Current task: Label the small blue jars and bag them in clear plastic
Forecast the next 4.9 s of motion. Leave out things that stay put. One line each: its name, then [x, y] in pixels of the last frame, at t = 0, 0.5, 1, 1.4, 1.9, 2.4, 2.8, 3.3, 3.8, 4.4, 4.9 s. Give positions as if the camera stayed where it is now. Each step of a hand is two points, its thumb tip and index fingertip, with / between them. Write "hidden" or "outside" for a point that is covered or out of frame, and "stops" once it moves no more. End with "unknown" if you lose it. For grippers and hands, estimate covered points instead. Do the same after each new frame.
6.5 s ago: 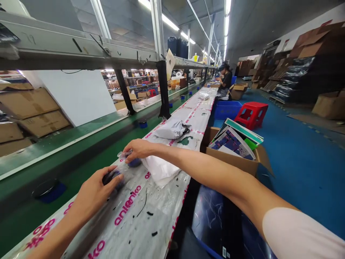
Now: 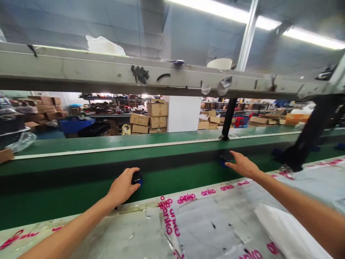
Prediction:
small blue jar with black lid: [137, 178] [138, 253] [131, 258] [131, 248] stops
small blue jar with black lid: [227, 159] [211, 186] [181, 234] [179, 235] [181, 231] [184, 230] [178, 244] [177, 240] stops
left hand: [136, 183]/[138, 170] outside/[144, 229] outside/[136, 233] outside outside unknown

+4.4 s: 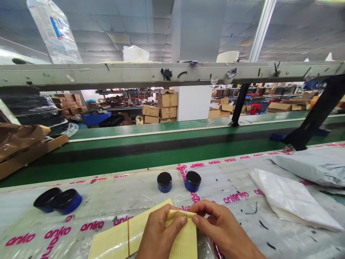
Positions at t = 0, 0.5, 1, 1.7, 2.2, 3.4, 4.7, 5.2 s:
small blue jar with black lid: [192, 181] [192, 181] [192, 181] [192, 181] [192, 181] [192, 181] [205, 176] [208, 182]
yellow label sheet: [183, 237] [187, 239] [189, 241] [191, 240] [192, 238] [187, 227] [194, 213] [194, 213]
left hand: [187, 215]/[185, 222] [190, 218]/[188, 229] [193, 219]/[190, 232] [194, 219]/[191, 231] [194, 216]/[187, 236] [184, 206]/[186, 189] [213, 184]/[201, 172] [210, 193]/[204, 175]
right hand: [189, 216]/[189, 219] [194, 218]/[196, 222] [197, 220]/[195, 219] [198, 217]/[195, 220] [200, 218]/[200, 217] [214, 189]/[209, 193] [219, 171]/[216, 170] [221, 175]/[215, 175]

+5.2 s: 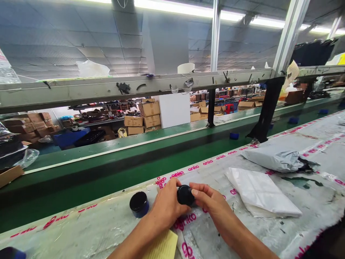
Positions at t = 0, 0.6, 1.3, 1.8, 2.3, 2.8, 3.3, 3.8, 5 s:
left hand: [187, 209]/[180, 189] [184, 204]/[181, 183] [183, 191]/[185, 198] [176, 179]/[179, 183] [181, 208]/[176, 172] [183, 208]/[179, 173] [183, 210]/[179, 174] stops
right hand: [193, 188]/[190, 187] [192, 189]/[189, 192] [186, 196]/[186, 199] [189, 195]/[190, 201] [188, 187]/[186, 191] [187, 195]/[190, 204] [186, 196]/[187, 204] [187, 195]/[187, 203] [190, 190]/[188, 190]

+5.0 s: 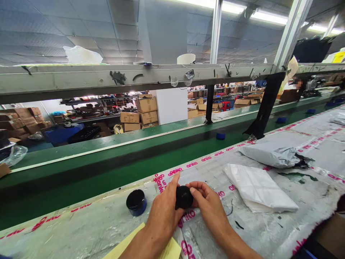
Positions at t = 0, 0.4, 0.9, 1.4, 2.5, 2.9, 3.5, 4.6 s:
small blue jar with black lid: [184, 197] [182, 195] [176, 198] stops
left hand: [180, 208]/[178, 174] [178, 208]/[177, 170] [173, 209]/[178, 195] [165, 216]/[171, 202] [140, 215]/[133, 185] [136, 218]/[133, 197] [136, 213]/[133, 201] [135, 215]/[133, 195]
right hand: [189, 187]/[187, 187] [189, 183]/[183, 187] [178, 187]/[175, 183] [172, 192]/[171, 197] [155, 194]/[159, 205] [140, 202]/[148, 212] [130, 204]/[139, 213] [135, 202]/[141, 210]

